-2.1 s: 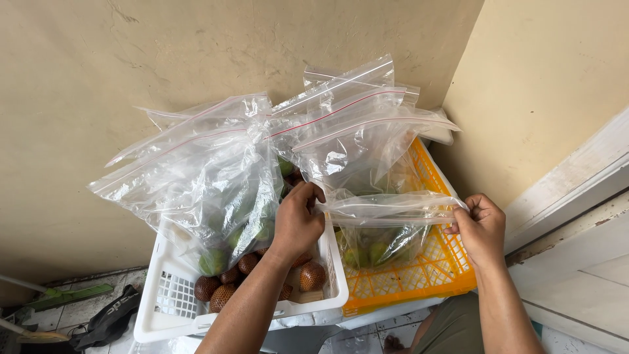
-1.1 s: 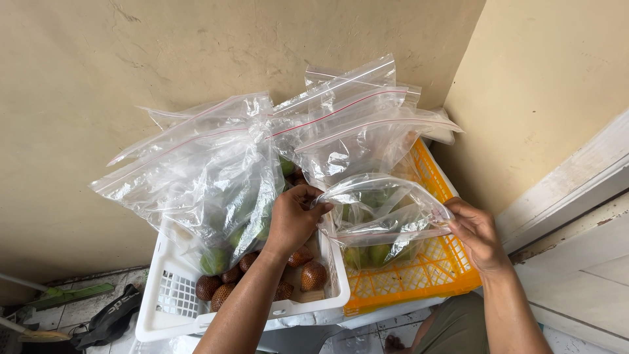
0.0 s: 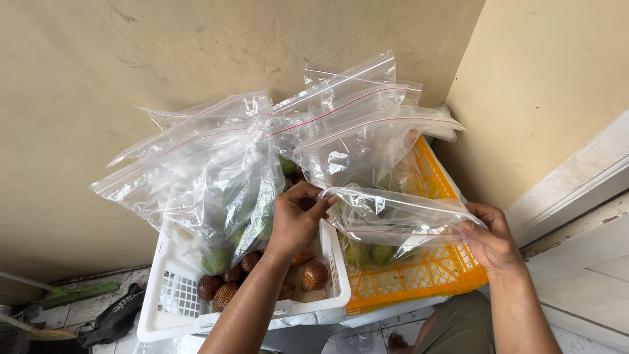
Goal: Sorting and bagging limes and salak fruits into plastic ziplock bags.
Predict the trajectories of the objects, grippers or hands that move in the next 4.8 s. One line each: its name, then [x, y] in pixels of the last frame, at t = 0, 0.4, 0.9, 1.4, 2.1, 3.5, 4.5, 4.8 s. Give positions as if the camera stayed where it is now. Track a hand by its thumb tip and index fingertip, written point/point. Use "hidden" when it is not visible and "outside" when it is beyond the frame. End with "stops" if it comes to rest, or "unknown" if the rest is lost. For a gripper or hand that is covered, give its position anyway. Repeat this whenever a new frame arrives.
left hand: [335, 199]/[326, 205] [311, 202]/[317, 201] [321, 204]/[329, 200] [308, 195]/[317, 179] [306, 196]/[313, 188] [310, 201]/[317, 194] [344, 207]/[347, 207] [327, 198]/[323, 201]
right hand: [467, 228]/[459, 212] [447, 226]/[463, 230] [440, 203]/[454, 204] [456, 202]/[468, 211] [450, 209]/[451, 193] [464, 206]/[467, 187] [374, 225]/[383, 193] [370, 212]/[375, 209]

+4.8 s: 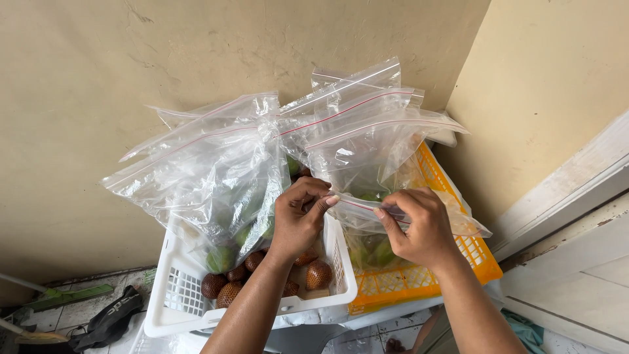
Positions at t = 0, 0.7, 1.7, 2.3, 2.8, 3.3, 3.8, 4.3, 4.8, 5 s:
left hand: [337, 195]/[333, 199] [349, 206]/[346, 207] [351, 211]/[346, 216] [351, 208]/[346, 215] [349, 211]/[345, 218] [340, 203]/[334, 213] [347, 211]/[337, 221] [353, 218]/[348, 221] [354, 216]/[349, 219] [354, 217]/[345, 211]
right hand: [378, 210]/[382, 208] [368, 213]/[369, 207] [367, 217]/[367, 213] [365, 209]/[366, 211] [353, 216]/[360, 216] [366, 217]/[366, 213] [363, 222]/[365, 211] [367, 221]/[371, 220] [361, 218]/[365, 218] [361, 216]/[365, 220]

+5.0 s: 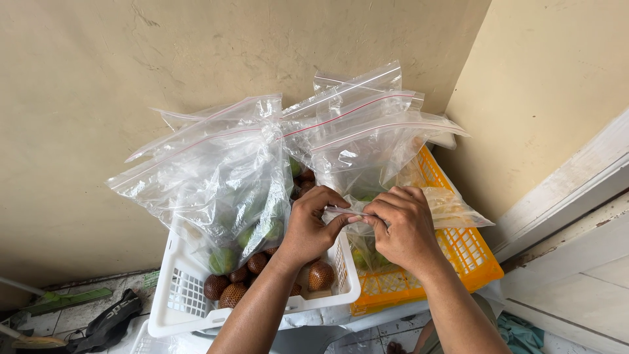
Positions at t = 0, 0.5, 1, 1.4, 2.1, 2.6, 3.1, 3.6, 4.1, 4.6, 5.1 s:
left hand: [357, 216]/[348, 210] [340, 201]/[335, 208] [368, 212]/[366, 222] [363, 212]/[359, 214] [384, 215]/[373, 218] [384, 215]/[372, 218] [383, 218]/[373, 218] [371, 218]/[360, 221] [376, 225]/[367, 221] stops
right hand: [363, 216]/[367, 219] [383, 219]/[385, 213] [383, 221]/[385, 225] [401, 224]/[400, 217] [401, 217]/[399, 216] [401, 219]/[402, 216] [400, 220]/[402, 218] [388, 225]/[389, 218] [388, 222]/[390, 221] [394, 219]/[395, 222] [398, 220]/[402, 225]

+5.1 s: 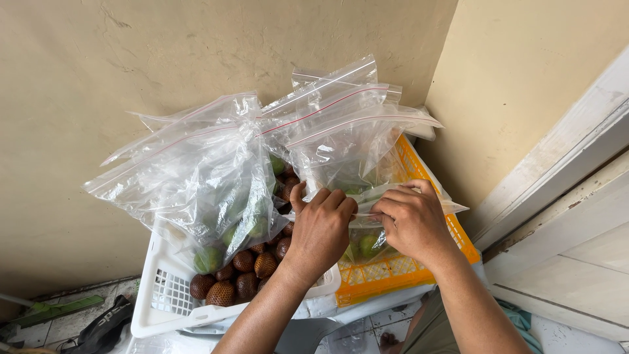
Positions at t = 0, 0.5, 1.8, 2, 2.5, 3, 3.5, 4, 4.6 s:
left hand: [353, 216]/[347, 215] [358, 216]/[353, 215] [390, 226]/[387, 220] [385, 223]/[381, 223] [398, 227]/[397, 225] [404, 227]/[400, 227] [398, 222]/[393, 225] [388, 221]/[381, 223] [381, 221]/[376, 223]
right hand: [374, 212]/[378, 216] [387, 213]/[389, 213] [404, 223]/[408, 221] [419, 229]/[420, 223] [415, 223]/[414, 229] [420, 224]/[418, 227] [418, 225]/[417, 223] [408, 229]/[408, 220] [406, 226]/[402, 221]

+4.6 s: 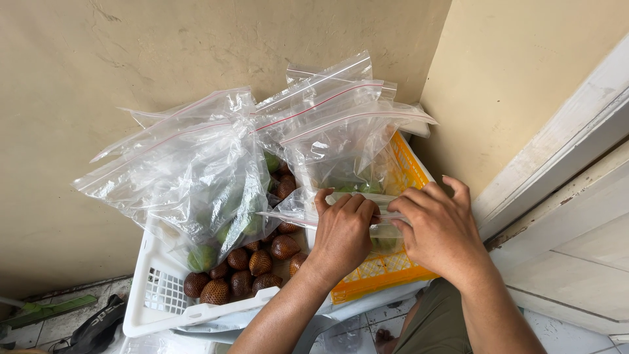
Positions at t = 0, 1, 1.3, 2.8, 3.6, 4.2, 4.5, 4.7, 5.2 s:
left hand: [375, 215]/[371, 217] [365, 213]/[358, 215] [366, 211]/[359, 213] [356, 214]/[349, 217] [347, 216]/[338, 221] [349, 215]/[343, 219] [349, 215]/[339, 220] [351, 219]/[340, 219] [346, 223]/[337, 219]
right hand: [400, 220]/[396, 216] [389, 214]/[388, 210] [384, 212]/[383, 212] [374, 214]/[375, 212] [371, 216]/[372, 213] [366, 214]/[365, 215] [370, 210]/[369, 213] [368, 211]/[365, 217] [364, 213]/[363, 217]

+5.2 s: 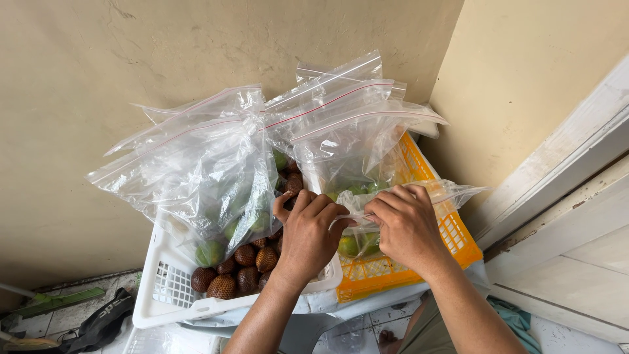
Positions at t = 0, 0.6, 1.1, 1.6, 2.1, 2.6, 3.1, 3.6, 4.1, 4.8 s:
left hand: [354, 221]/[344, 217] [349, 225]/[345, 216] [346, 224]/[344, 218] [340, 223]/[343, 219] [343, 215]/[340, 220] [347, 219]/[346, 219] [362, 220]/[358, 216] [370, 219]/[365, 218] [377, 220]/[371, 214] [369, 208]/[364, 211]
right hand: [372, 211]/[370, 215] [365, 212]/[366, 216] [355, 215]/[357, 218] [363, 218]/[366, 220] [372, 210]/[372, 216] [375, 215]/[376, 219] [386, 213]/[387, 217] [390, 216]/[391, 218] [398, 216]/[400, 217] [417, 205]/[416, 205]

